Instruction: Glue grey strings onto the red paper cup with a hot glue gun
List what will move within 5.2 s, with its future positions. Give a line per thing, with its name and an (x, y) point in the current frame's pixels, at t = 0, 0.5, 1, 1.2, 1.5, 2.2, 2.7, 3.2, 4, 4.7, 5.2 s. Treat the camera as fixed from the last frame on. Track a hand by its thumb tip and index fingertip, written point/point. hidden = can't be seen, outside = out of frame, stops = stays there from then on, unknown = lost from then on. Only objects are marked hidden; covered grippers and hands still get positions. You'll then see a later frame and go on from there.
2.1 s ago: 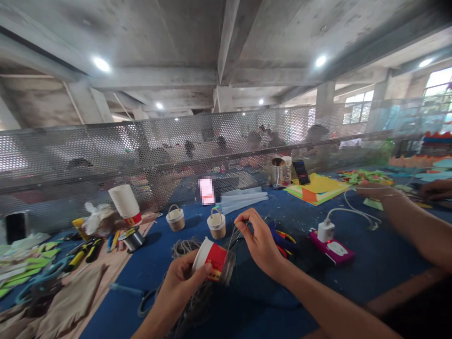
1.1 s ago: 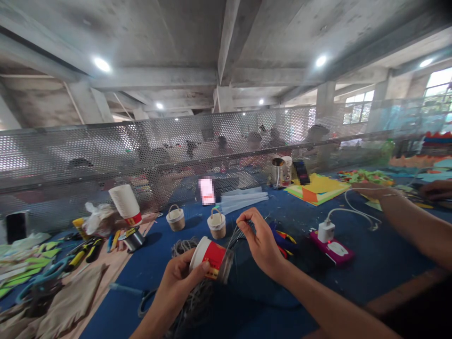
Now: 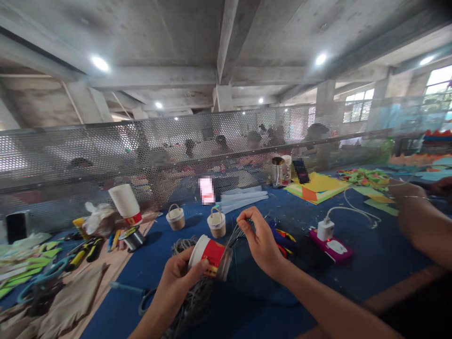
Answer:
red paper cup: (210, 257) (209, 256) (210, 257) (211, 258) (211, 258) (210, 258) (207, 255) (202, 241) (206, 239) (203, 242) (211, 243)
bunch of grey strings: (232, 237) (231, 238) (231, 239) (231, 240) (231, 241) (230, 241) (225, 248) (223, 237) (220, 237) (218, 238) (226, 241)
left hand: (210, 258)/(214, 258) (208, 259)/(213, 253) (208, 261)/(213, 259) (209, 263)/(214, 260) (208, 264)/(213, 261) (209, 265)/(211, 267) (203, 260)/(209, 253) (203, 251)/(206, 241) unknown
right hand: (244, 220)/(240, 225) (242, 220)/(238, 225) (239, 221)/(236, 226) (237, 223)/(235, 226) (236, 224)/(234, 227) (234, 226)/(232, 230) (226, 238)/(225, 242) (232, 229)/(226, 233) (226, 241)/(226, 241) (226, 241)/(223, 243) (234, 229)/(222, 225)

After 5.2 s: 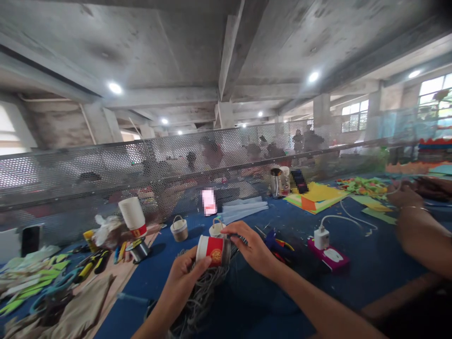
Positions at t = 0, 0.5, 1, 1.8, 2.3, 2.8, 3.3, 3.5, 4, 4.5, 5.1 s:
red paper cup: (213, 250) (215, 251) (208, 250) (199, 248) (199, 248) (199, 250) (192, 246) stops
bunch of grey strings: (227, 248) (228, 247) (224, 251) (231, 238) stops
blue hot glue gun: (276, 245) (276, 245) (276, 245) (273, 245) (272, 244) (267, 224) (227, 233) (225, 245) (222, 251) stops
left hand: (212, 256)/(216, 251) (214, 257)/(217, 254) (207, 255)/(211, 246) (200, 250)/(203, 239) (200, 253)/(202, 238) (198, 251)/(204, 242) (192, 245)/(196, 237) (193, 245)/(197, 237) (190, 242)/(193, 234) stops
right hand: (234, 236)/(223, 233) (233, 239)/(225, 235) (233, 242)/(228, 242) (281, 243)/(281, 239) (278, 252)/(278, 243) (268, 231)/(269, 227) (222, 243)/(224, 247) (222, 259)/(225, 258) (220, 265)/(229, 267) (221, 265)/(234, 266) (221, 263)/(233, 265)

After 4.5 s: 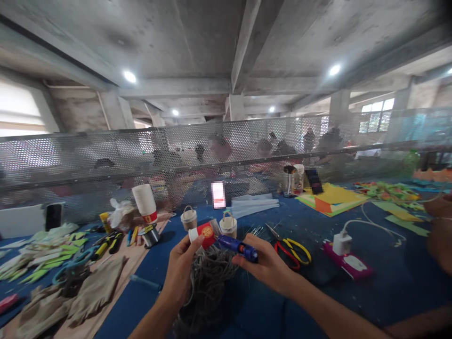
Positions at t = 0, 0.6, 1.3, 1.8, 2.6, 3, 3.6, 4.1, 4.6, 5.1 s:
blue hot glue gun: (239, 247) (239, 246) (240, 246) (241, 244) (244, 240) (245, 239) (247, 235) (246, 236) (244, 239) (243, 242)
left hand: (204, 234)/(206, 226) (205, 237)/(205, 226) (206, 236)/(208, 227) (207, 238)/(209, 228) (211, 241)/(211, 229) (213, 242)/(210, 228) (214, 247)/(214, 235) (213, 244)/(211, 231) (210, 240)/(209, 229) (206, 237)/(207, 229)
right hand: (236, 260)/(249, 262) (237, 258)/(248, 262) (237, 257)/(249, 262) (238, 256)/(248, 260) (239, 251)/(251, 252) (240, 249)/(242, 245) (241, 245)/(240, 242) (240, 247)/(237, 242) (239, 250)/(239, 245) (237, 254)/(241, 251)

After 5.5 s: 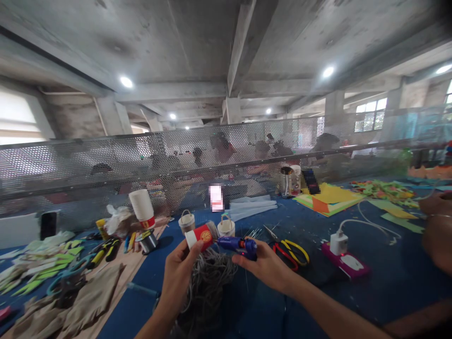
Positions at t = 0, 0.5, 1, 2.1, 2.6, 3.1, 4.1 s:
blue hot glue gun: (238, 245) (238, 245) hidden (244, 236) (246, 234) (262, 222) (276, 251)
left hand: (201, 241)/(203, 231) (201, 241)/(203, 230) (207, 244)/(207, 234) (209, 251)/(212, 238) (210, 251)/(214, 240) (207, 244)/(206, 232) (208, 247)/(207, 230)

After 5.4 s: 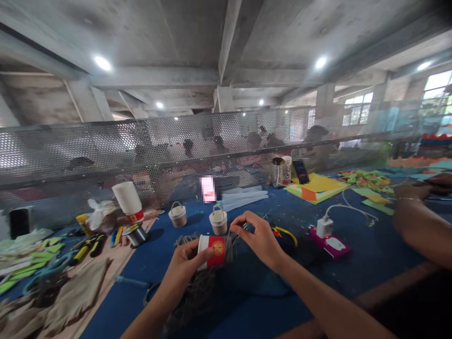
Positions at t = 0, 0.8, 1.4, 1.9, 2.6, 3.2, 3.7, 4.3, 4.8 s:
red paper cup: (214, 251) (216, 255) (214, 256) (214, 257) (217, 262) (214, 241) (211, 241) (210, 236) (213, 239)
bunch of grey strings: (231, 238) (231, 242) (231, 243) (230, 247) (233, 254) (230, 236) (225, 237) (225, 232) (227, 236)
left hand: (217, 250)/(219, 244) (215, 256)/(220, 249) (214, 258)/(219, 250) (214, 260)/(219, 252) (217, 266)/(221, 264) (213, 251)/(216, 247) (206, 240)/(213, 232) (207, 244)/(212, 235) (211, 247)/(217, 238)
right hand: (233, 226)/(232, 228) (231, 229)/(231, 232) (230, 232)/(229, 234) (228, 235)/(228, 238) (229, 247)/(228, 249) (233, 223)/(234, 236) (229, 238)/(228, 240) (234, 227)/(228, 226) (226, 237)/(224, 235)

